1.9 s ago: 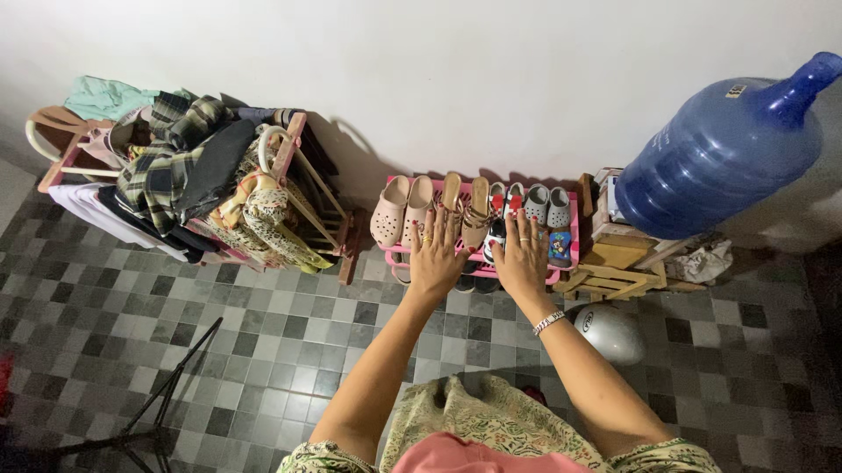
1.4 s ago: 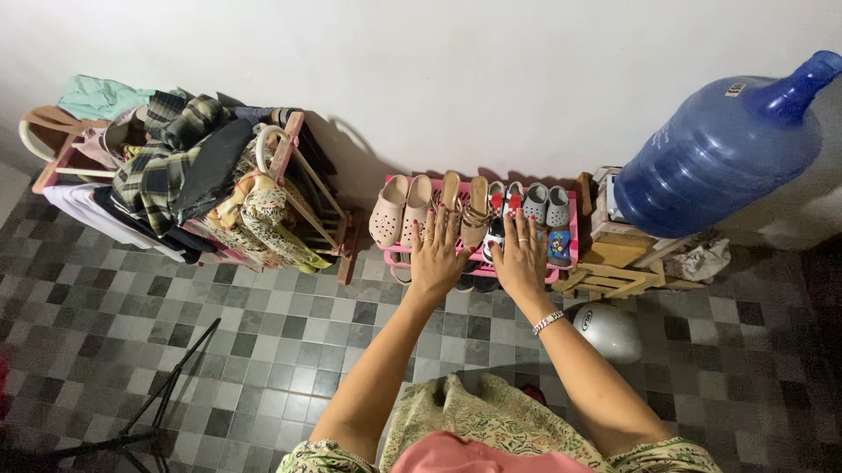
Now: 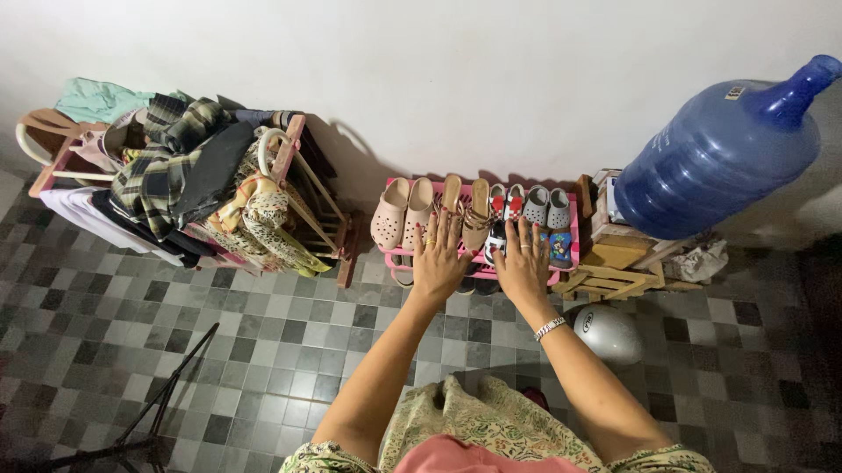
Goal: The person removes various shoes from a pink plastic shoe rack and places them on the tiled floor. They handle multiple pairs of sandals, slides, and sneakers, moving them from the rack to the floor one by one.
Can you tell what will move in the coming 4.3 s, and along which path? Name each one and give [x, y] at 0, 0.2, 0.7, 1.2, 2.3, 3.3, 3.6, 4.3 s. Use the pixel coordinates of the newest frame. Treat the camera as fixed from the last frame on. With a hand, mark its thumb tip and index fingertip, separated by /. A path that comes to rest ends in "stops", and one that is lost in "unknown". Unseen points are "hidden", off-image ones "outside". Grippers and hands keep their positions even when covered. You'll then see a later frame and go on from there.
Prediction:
left hand: [475, 250]/[453, 212] [477, 257]/[453, 214] [440, 273]/[415, 236] [314, 365]/[264, 346] outside outside outside [177, 394]/[125, 380]
right hand: [495, 251]/[510, 221] [491, 254]/[508, 221] [453, 270]/[458, 230] [320, 347]/[302, 314] [55, 453]/[36, 418] [67, 461]/[65, 428] [96, 443]/[99, 408] [303, 401]/[314, 366]

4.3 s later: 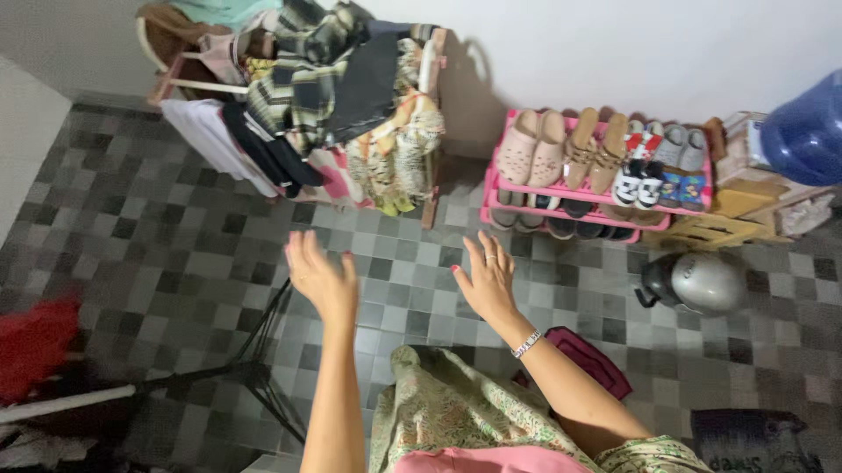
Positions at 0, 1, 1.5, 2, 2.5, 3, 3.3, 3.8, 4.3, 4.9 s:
pair of black-and-white toddler sneakers: [638, 184] [638, 184] [638, 184] [638, 184] [638, 184] [638, 184] [638, 184] [638, 184] [621, 179] [623, 178]
pair of blue toddler sandals: [682, 189] [682, 189] [682, 189] [682, 189] [682, 189] [682, 189] [682, 189] [682, 189] [682, 189] [663, 185]
left hand: [347, 255]/[309, 234] [637, 256]/[617, 217] [653, 224]/[637, 188] [669, 243]/[650, 210] [659, 275]/[635, 245] [638, 260]/[620, 230] [615, 248]/[600, 220] [606, 219]/[599, 194] [609, 222]/[603, 201] [618, 197]/[624, 187]
right hand: [456, 269]/[468, 238] [668, 257]/[701, 227] [690, 242]/[723, 208] [695, 243]/[721, 208] [686, 254]/[702, 222] [650, 258]/[661, 236] [648, 247]/[647, 242] [629, 216]/[627, 201] [617, 201]/[611, 189] [664, 194]/[654, 176]

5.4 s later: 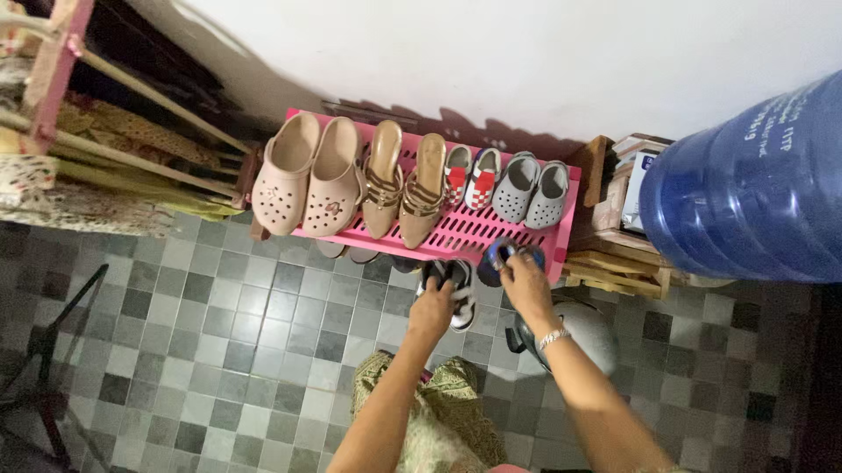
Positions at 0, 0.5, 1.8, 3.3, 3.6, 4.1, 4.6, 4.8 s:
pair of black-and-white toddler sneakers: [447, 289] [368, 328] [284, 341] [291, 296] stops
pair of blue toddler sandals: [509, 261] [433, 321] [306, 270] stops
pair of small grey clogs: [531, 192] [531, 192] [531, 192] [531, 192] [531, 192] [511, 203] [519, 226] [510, 250]
pair of red-and-white checkered toddler shoes: [470, 177] [470, 177] [470, 177] [470, 177] [470, 177] [470, 177] [470, 177] [453, 191]
left hand: [452, 303]/[448, 289] [369, 345]/[363, 332] [240, 380]/[230, 374] [265, 367]/[255, 349] [319, 349]/[314, 336] [381, 311]/[380, 299] [440, 246]/[444, 230] [449, 214]/[463, 179]
right hand: [502, 271]/[510, 269] [421, 322]/[427, 320] [258, 376]/[232, 353] [341, 352]/[342, 344] [444, 280]/[444, 276] [507, 232]/[503, 196] [509, 242]/[517, 231] [507, 265]/[513, 255]

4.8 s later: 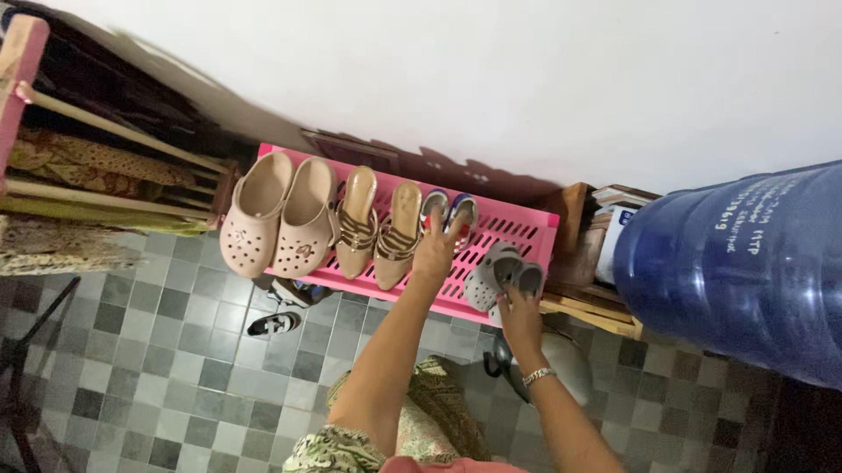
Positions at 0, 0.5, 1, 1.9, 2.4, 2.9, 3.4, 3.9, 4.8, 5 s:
pair of small grey clogs: [503, 280] [509, 290] [480, 305] [367, 326] [332, 332] [303, 315] [287, 307] [269, 292] stops
pair of red-and-white checkered toddler shoes: [447, 219] [468, 237] [376, 323] [262, 327] [217, 285] stops
tan strappy heeled mule: [397, 238] [397, 238] hidden hidden hidden hidden hidden hidden [449, 228] [453, 236]
tan strappy heeled mule: [355, 225] [355, 225] hidden hidden hidden hidden hidden hidden [360, 205] [369, 197]
left hand: [442, 243]/[457, 209] [469, 263]/[467, 252] [351, 346]/[343, 338] [206, 406]/[177, 399] [215, 400]/[193, 388] [210, 415]/[198, 405] [197, 423]/[187, 415] [208, 418]/[202, 409] [361, 262]/[362, 242] [371, 233]/[374, 215]
right hand: [499, 297]/[505, 286] [507, 310]/[513, 302] [472, 330]/[477, 316] [327, 373]/[328, 357] [276, 388]/[276, 374] [251, 374]/[240, 346] [217, 382]/[210, 356] [335, 308]/[336, 299] [427, 254]/[432, 245] [435, 261]/[440, 250]

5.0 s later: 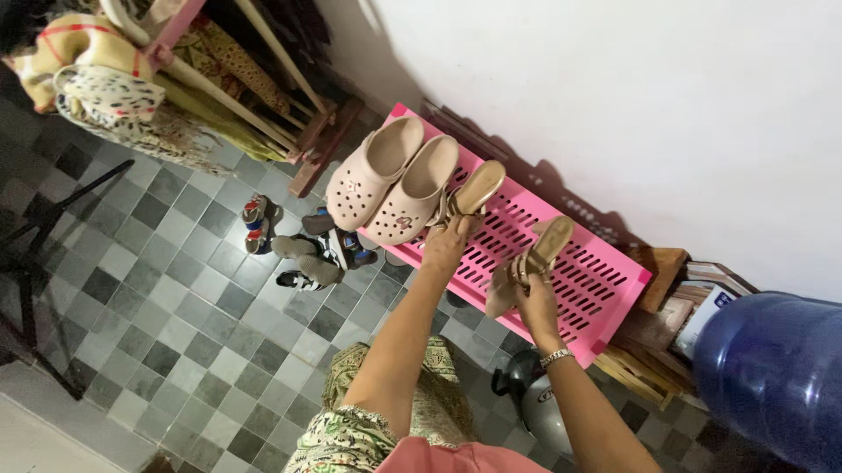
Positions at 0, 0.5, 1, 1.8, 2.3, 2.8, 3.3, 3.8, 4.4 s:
tan strappy heeled mule: [529, 265] [528, 262] [509, 282] [363, 335] [347, 289] stops
tan strappy heeled mule: [464, 202] [473, 253] [351, 328] [310, 350] [300, 342] [304, 328] stops
pale pink clog: [413, 192] [413, 192] [413, 192] [413, 192] [413, 192] [413, 192] [415, 201] [346, 304] [327, 290]
left hand: [457, 237]/[465, 221] [475, 261]/[473, 251] [337, 338]/[331, 334] [287, 360]/[283, 355] [279, 378]/[277, 355] [300, 356]/[294, 338] [295, 338]/[293, 325] [272, 330]/[271, 324] [231, 358]/[230, 352]
right hand: [516, 285]/[523, 276] [515, 291]/[521, 275] [499, 291]/[508, 286] [355, 363]/[360, 346] [365, 392]/[368, 384] [378, 263]/[382, 259] [398, 227]/[400, 222] [317, 334]/[324, 332] [329, 228]/[332, 212]

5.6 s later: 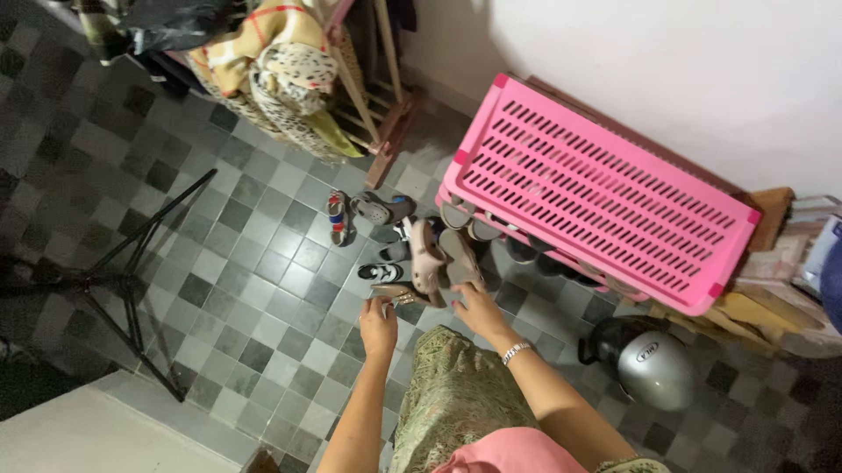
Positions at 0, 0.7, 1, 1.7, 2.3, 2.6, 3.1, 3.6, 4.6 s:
brown slide sandal: hidden [640, 295] [640, 295] [640, 295] [626, 284] [627, 280] [624, 287] [617, 321] [534, 350]
left hand: [389, 306]/[388, 300] [509, 358]/[510, 346] [538, 386]/[539, 374] [524, 338]/[529, 328] [497, 296]/[501, 289] [513, 295]/[518, 288] [548, 297]/[551, 292] [538, 309]/[540, 303] [518, 285]/[517, 279]
right hand: [454, 304]/[454, 289] [560, 372]/[559, 364] [589, 385]/[587, 375] [596, 326]/[594, 322] [633, 281]/[633, 283] [632, 279]/[631, 278] [629, 290]/[623, 285] [611, 344]/[604, 335] [575, 299]/[575, 299]

